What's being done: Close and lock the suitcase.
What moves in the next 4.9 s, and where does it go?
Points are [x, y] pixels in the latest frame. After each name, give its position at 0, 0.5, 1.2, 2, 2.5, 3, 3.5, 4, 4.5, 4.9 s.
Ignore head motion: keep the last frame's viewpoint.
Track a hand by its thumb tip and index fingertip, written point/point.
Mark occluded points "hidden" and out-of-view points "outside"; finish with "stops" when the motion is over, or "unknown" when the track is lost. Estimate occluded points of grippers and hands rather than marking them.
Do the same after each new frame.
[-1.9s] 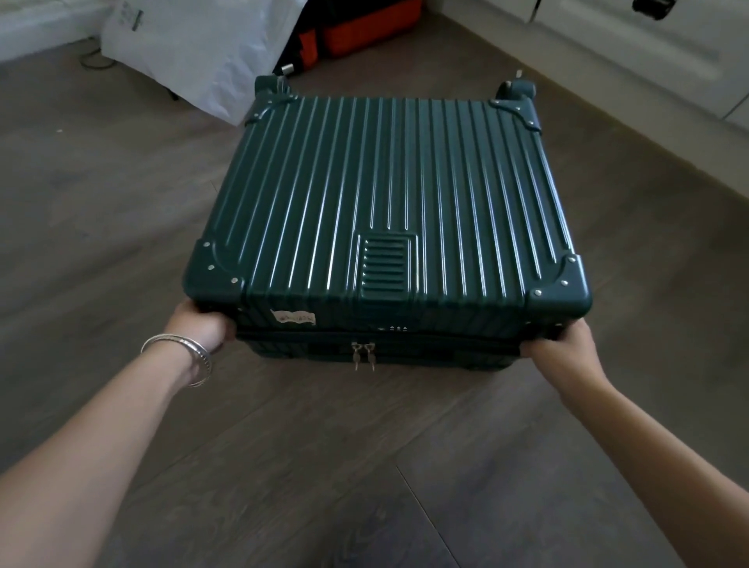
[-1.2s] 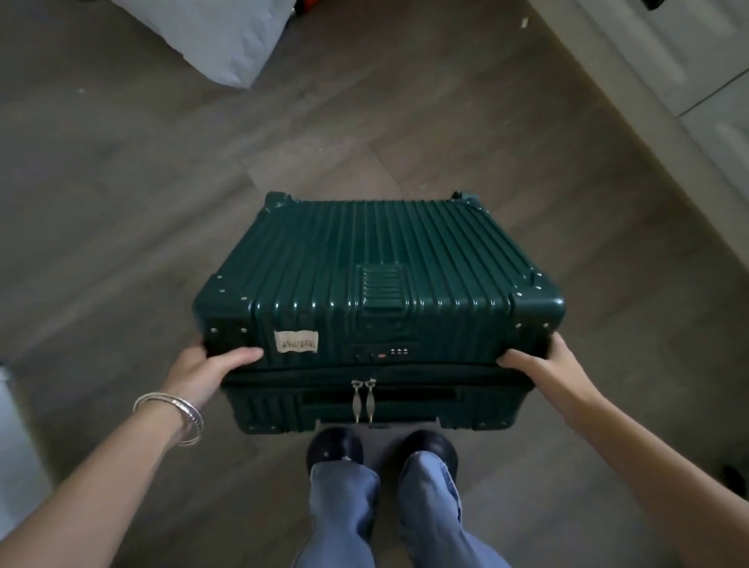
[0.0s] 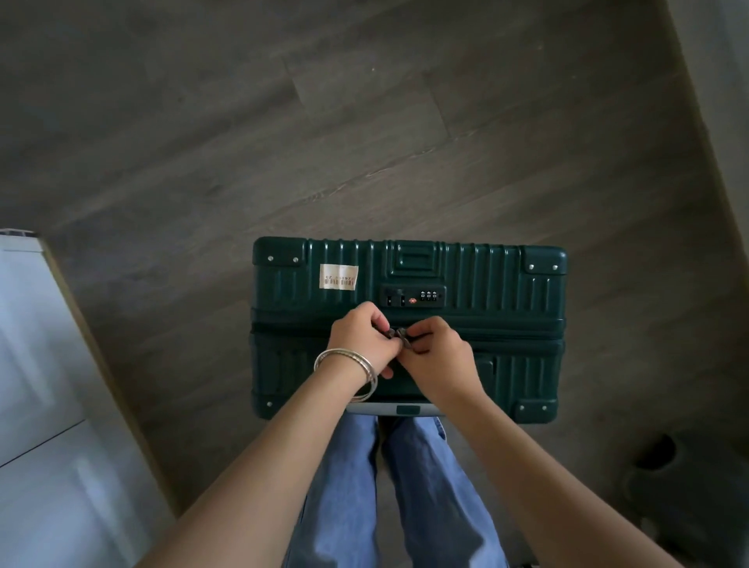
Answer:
left hand: [398, 336]/[392, 331] [400, 341]/[402, 328] [390, 308]/[386, 309] [388, 310]/[388, 312] [388, 310]/[388, 313] [388, 308]/[390, 309] [388, 304]/[355, 296] [389, 308]/[348, 227] [389, 300]/[348, 230] [389, 299]/[349, 230]
right hand: [400, 341]/[408, 331] [407, 349]/[398, 327] [406, 302]/[407, 292] [398, 308]/[419, 312] [404, 306]/[417, 313] [398, 298]/[397, 290] [391, 290]/[408, 265] [380, 293]/[406, 227] [381, 291]/[402, 230] [383, 291]/[400, 230]

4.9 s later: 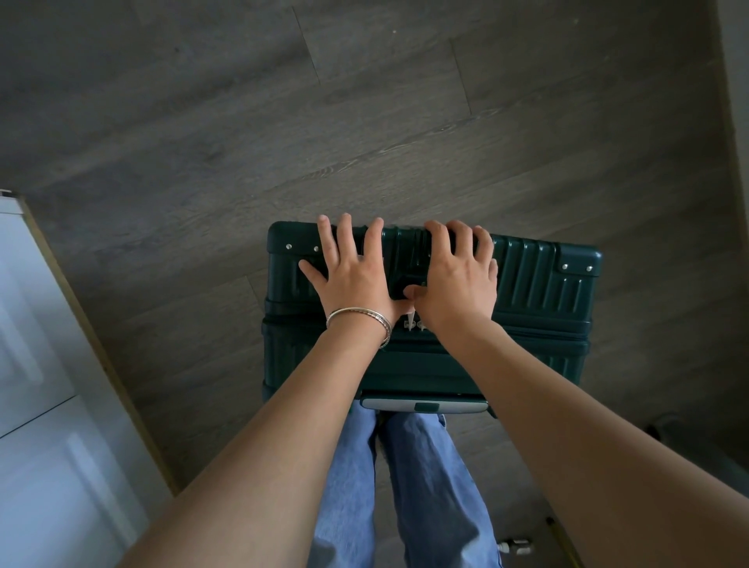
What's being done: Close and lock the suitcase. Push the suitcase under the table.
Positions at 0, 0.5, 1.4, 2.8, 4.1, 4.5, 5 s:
dark green hard-shell suitcase: [428, 319] [428, 317] [421, 314] outside outside outside outside
left hand: [416, 293]/[377, 215] [409, 302]/[375, 216] [318, 352]/[259, 321] outside outside outside outside
right hand: [409, 284]/[432, 219] [406, 283]/[428, 218] [521, 311]/[584, 266] [228, 557]/[183, 512] outside outside outside

